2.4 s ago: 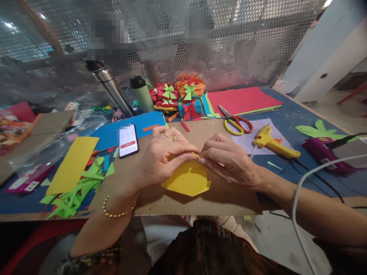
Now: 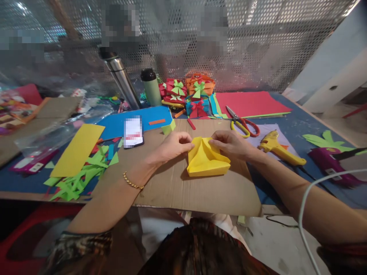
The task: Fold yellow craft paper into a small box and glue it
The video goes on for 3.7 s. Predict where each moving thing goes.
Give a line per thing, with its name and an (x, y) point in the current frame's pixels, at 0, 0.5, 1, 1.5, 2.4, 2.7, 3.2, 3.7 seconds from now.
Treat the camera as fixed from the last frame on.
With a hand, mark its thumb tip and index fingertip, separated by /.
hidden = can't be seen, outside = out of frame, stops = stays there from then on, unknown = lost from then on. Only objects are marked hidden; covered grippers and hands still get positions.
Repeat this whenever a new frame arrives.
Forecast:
yellow folded paper box: (206, 158) (203, 161) (204, 165) (204, 165) (208, 168) (208, 167) (210, 164) (204, 161)
left hand: (195, 147)/(192, 148) (194, 148)/(190, 152) (192, 155)/(194, 144) (193, 154)/(195, 158) (196, 156)/(192, 153) (205, 151)/(203, 152) (208, 147)/(201, 154) (207, 143)/(201, 146)
right hand: (208, 141)/(213, 146) (207, 145)/(212, 149) (209, 149)/(209, 151) (209, 151)/(209, 151) (207, 143)/(205, 144) (207, 145)/(209, 149) (222, 127)/(215, 131) (204, 141)/(202, 145)

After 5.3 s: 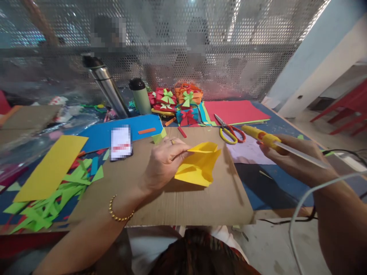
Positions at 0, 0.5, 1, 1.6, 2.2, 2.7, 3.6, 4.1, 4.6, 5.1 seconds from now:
yellow folded paper box: (198, 163) (196, 165) (196, 164) (196, 165) (196, 164) (196, 164) (203, 163) (198, 168) (198, 169) (196, 174)
yellow hot glue gun: hidden (252, 147) (246, 149) (242, 148) (244, 147) (244, 147) (231, 132) (228, 136) (227, 137) (228, 139)

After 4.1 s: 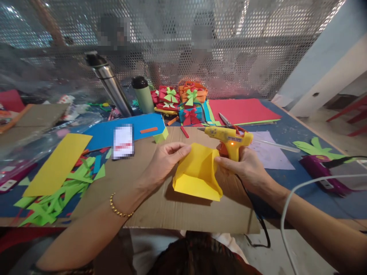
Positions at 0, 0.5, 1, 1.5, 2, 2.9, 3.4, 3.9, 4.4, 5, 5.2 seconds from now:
yellow folded paper box: (198, 172) (198, 172) (196, 178) (202, 179) (203, 174) (204, 183) (190, 162) (187, 161) stops
yellow hot glue gun: (231, 139) (230, 140) (230, 143) (229, 143) (232, 143) (229, 149) (265, 139) (251, 149) (246, 152) stops
left hand: (194, 149)/(193, 153) (195, 149)/(193, 154) (196, 150)/(193, 154) (199, 163)/(197, 138) (204, 161)/(192, 159) (216, 166)/(206, 164) (192, 145)/(188, 147) (193, 146)/(187, 149) (188, 147)/(187, 150) stops
right hand: (211, 159)/(218, 153) (212, 160)/(217, 155) (210, 161)/(216, 156) (214, 159)/(214, 156) (216, 157)/(217, 154) (214, 161)/(215, 161) (246, 149)/(240, 155) (241, 158)/(240, 173) (238, 163)/(236, 170) (237, 162)/(236, 169) (235, 164)/(236, 171)

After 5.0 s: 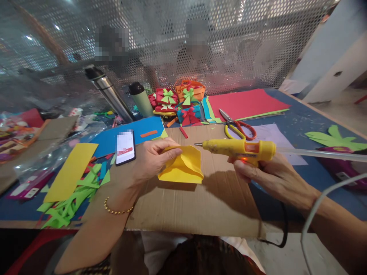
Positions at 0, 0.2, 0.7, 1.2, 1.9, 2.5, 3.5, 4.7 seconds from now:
yellow folded paper box: (182, 166) (182, 166) (182, 166) (183, 165) (183, 164) (182, 164) (182, 163) (199, 192)
yellow hot glue gun: (241, 150) (240, 153) (237, 157) (236, 166) (236, 169) (236, 169) (238, 170) (224, 143)
left hand: (182, 150)/(182, 153) (182, 150)/(182, 153) (183, 149)/(183, 152) (184, 150)/(184, 151) (183, 149)/(184, 152) (183, 150)/(184, 152) (182, 151)/(185, 154) (207, 172)/(202, 175)
right hand: (231, 163)/(233, 170) (229, 165)/(233, 172) (227, 167)/(230, 175) (232, 174)/(231, 175) (232, 174)/(239, 177) (232, 174)/(239, 177) (232, 177)/(240, 177) (212, 170)/(218, 162)

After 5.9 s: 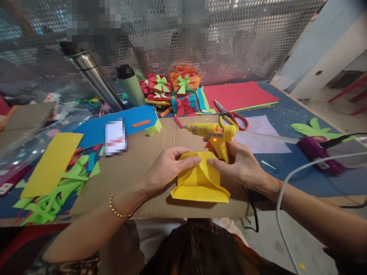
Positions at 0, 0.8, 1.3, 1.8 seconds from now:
yellow folded paper box: (200, 179) (202, 167) (193, 165) (194, 168)
yellow hot glue gun: (215, 135) (221, 127) (231, 122) (211, 138)
left hand: (207, 159)/(201, 162) (200, 156)/(196, 152) (184, 156)/(180, 156) (179, 159)/(176, 163)
right hand: (206, 159)/(206, 151) (209, 150)/(212, 143) (224, 133)/(226, 146) (208, 150)/(219, 156)

